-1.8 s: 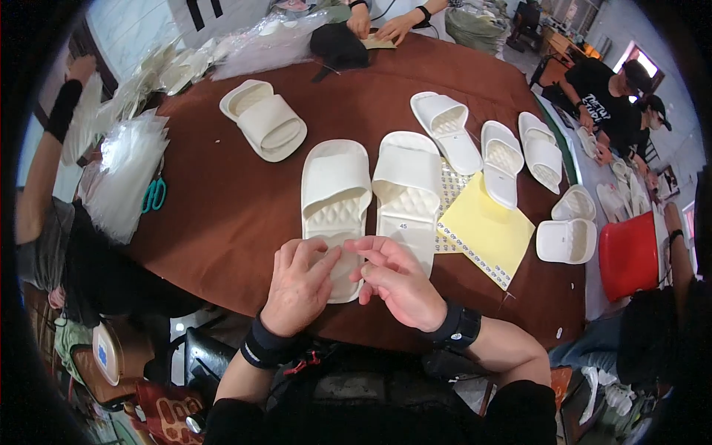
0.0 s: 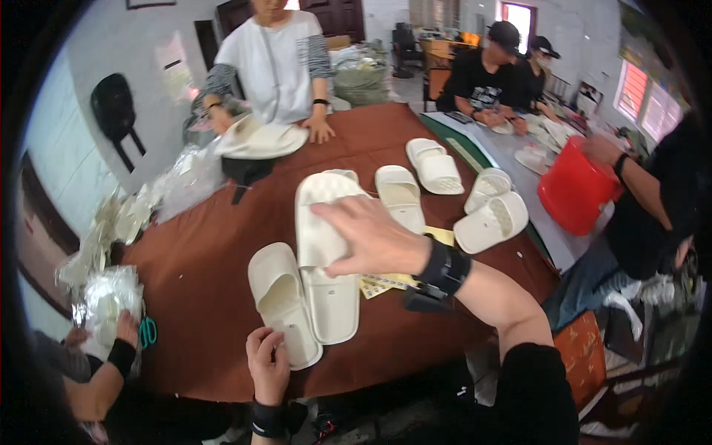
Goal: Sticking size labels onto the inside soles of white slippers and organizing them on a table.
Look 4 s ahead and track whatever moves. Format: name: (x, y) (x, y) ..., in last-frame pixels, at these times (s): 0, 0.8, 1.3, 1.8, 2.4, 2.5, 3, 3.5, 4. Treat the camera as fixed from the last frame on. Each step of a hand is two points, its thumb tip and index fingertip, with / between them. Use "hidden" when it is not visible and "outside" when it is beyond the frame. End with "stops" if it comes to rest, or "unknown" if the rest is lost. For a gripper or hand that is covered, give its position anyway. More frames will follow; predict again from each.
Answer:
white slipper: (283, 303) (290, 308) (291, 307) (294, 294) (284, 295) (286, 296) (288, 292) (291, 285) (288, 280)
white slipper: (328, 258) (363, 269) (357, 284) (354, 241) (343, 262) (336, 266) (337, 273) (334, 276) (330, 268)
left hand: (279, 345)/(279, 335) (274, 293)/(264, 272) (283, 288)/(273, 260) (264, 284)/(242, 259) (260, 284)/(242, 266) (261, 284)/(247, 267) (259, 284)/(258, 275) (269, 288)/(270, 279) (254, 278)/(257, 270)
right hand: (336, 269)/(320, 207) (384, 266)/(384, 207) (386, 260)/(384, 221) (406, 230)/(400, 223) (389, 251)/(377, 232) (383, 260)/(370, 234) (369, 277)/(357, 247) (363, 284)/(352, 253) (385, 271)/(357, 243)

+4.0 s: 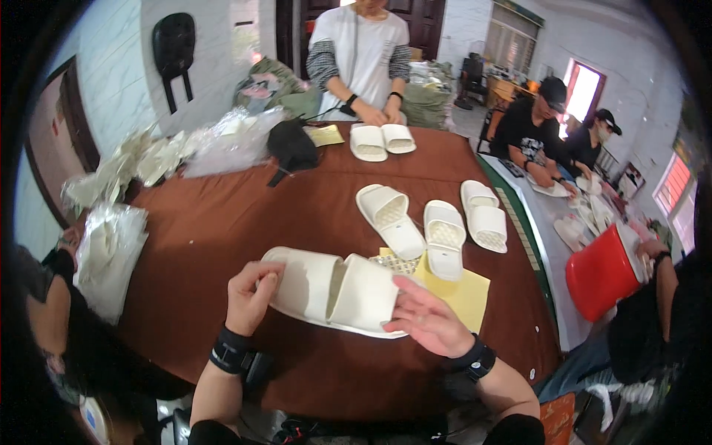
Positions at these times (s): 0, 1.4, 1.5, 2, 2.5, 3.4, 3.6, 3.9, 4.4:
white slipper: (309, 289) (525, 240) (531, 250) stops
white slipper: (363, 295) (535, 238) (541, 246) stops
left hand: (274, 276)/(279, 269) (259, 267)/(262, 259) (266, 265)/(269, 257) (268, 265)/(272, 257) (266, 264)/(271, 257) (213, 290)/(218, 280) (182, 251)/(183, 241) (210, 222)/(204, 212) (239, 220)/(238, 216)
right hand: (419, 317)/(397, 277) (541, 251)/(533, 242) (543, 250)/(538, 241) (516, 246)/(515, 234) (488, 254)/(483, 245) (481, 256)/(475, 251) (479, 257)/(474, 252) (479, 257)/(472, 254) (474, 258)/(467, 254)

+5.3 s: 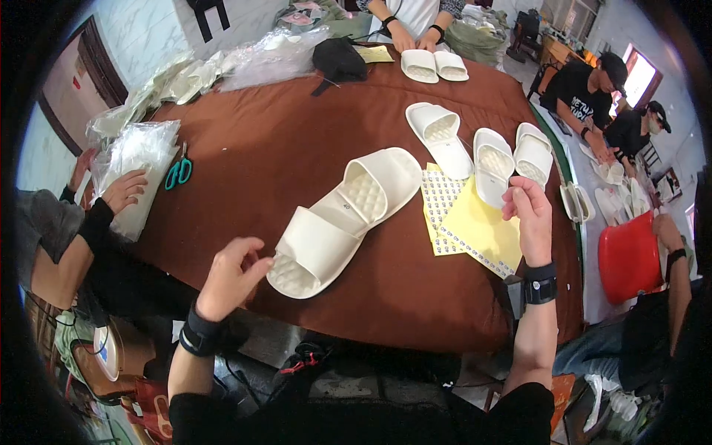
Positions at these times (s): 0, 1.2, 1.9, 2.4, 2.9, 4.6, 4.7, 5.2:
white slipper: (315, 247) (297, 230) (351, 210) stops
white slipper: (373, 189) (437, 182) (425, 206) (412, 215) stops
small round size sticker: hidden hidden hidden hidden hidden hidden (503, 268) (457, 255)
left hand: (267, 262)/(262, 245) (231, 226)/(240, 198) (324, 128)/(327, 116) (341, 236)/(355, 217) (346, 252)/(354, 234) (345, 253)/(352, 234) (346, 253)/(353, 234) (337, 246)/(344, 232)
right hand: (515, 190)/(509, 181) (491, 161)/(489, 158) (439, 156)/(440, 146) (493, 190)/(489, 181) (503, 263)/(499, 254) (501, 266)/(500, 258) (504, 267)/(504, 256) (481, 268)/(479, 246)

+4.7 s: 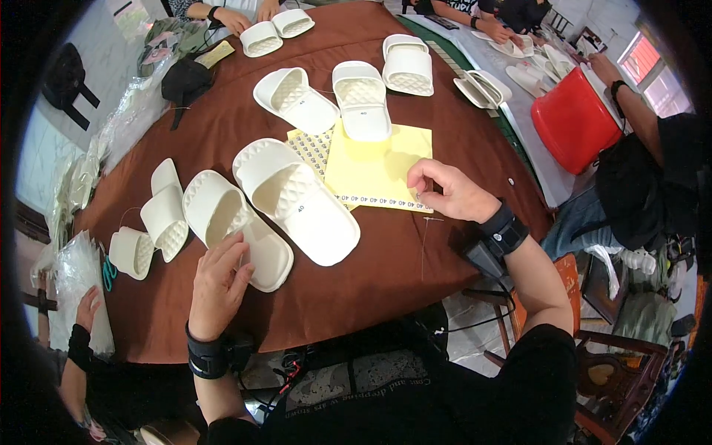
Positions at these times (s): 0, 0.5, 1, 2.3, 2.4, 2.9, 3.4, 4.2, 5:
white slipper: (237, 227) (237, 227) (237, 227) (237, 227) (237, 227) (237, 227) (237, 227) (242, 227) (242, 270)
white slipper: (295, 200) (295, 200) (295, 200) (295, 200) (295, 200) (295, 200) (295, 200) (295, 200) (276, 164)
small round size sticker: (418, 198) (330, 225) (244, 254) hidden hidden hidden hidden (264, 244) (277, 285)
left hand: (247, 269)/(243, 248) (235, 269)/(234, 251) (244, 283)/(241, 263) (251, 277)/(257, 255) (252, 279)/(257, 256) (248, 281)/(256, 258) (248, 282)/(255, 256) (208, 227)/(200, 202) (231, 287)/(197, 249)
right hand: (421, 197)/(413, 186) (365, 226)/(349, 203) (270, 250)/(263, 238) (314, 219)/(297, 204) (315, 219)/(298, 204) (319, 218)/(303, 203) (319, 221)/(304, 208) (282, 192)/(258, 164) (272, 168)/(247, 108)

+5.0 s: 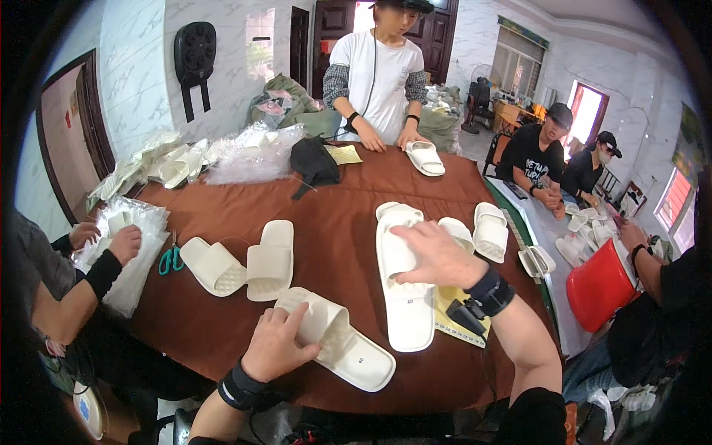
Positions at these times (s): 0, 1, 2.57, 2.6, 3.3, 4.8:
white slipper: (334, 338) (339, 352) (334, 357) (335, 357) (333, 356) (525, 286)
white slipper: (405, 278) (391, 331) (391, 358) (391, 358) (391, 357) (527, 263)
left hand: (316, 346)/(306, 305) (323, 369)/(315, 342) (315, 374)/(294, 345) (315, 374)/(294, 345) (312, 372)/(293, 346) (421, 410)/(435, 388)
right hand: (401, 279)/(399, 230) (411, 311)/(419, 283) (421, 376)/(405, 353) (421, 376)/(405, 353) (417, 377)/(398, 358) (526, 311)/(525, 298)

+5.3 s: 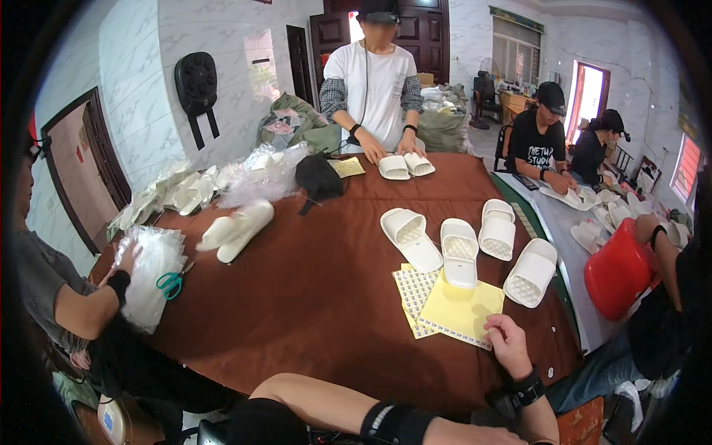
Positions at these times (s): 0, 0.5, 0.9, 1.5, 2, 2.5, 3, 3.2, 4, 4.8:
left hand: outside outside outside outside outside outside (363, 256)/(367, 253) (257, 232)/(259, 233) (219, 247)/(226, 251) (218, 235)/(228, 236)

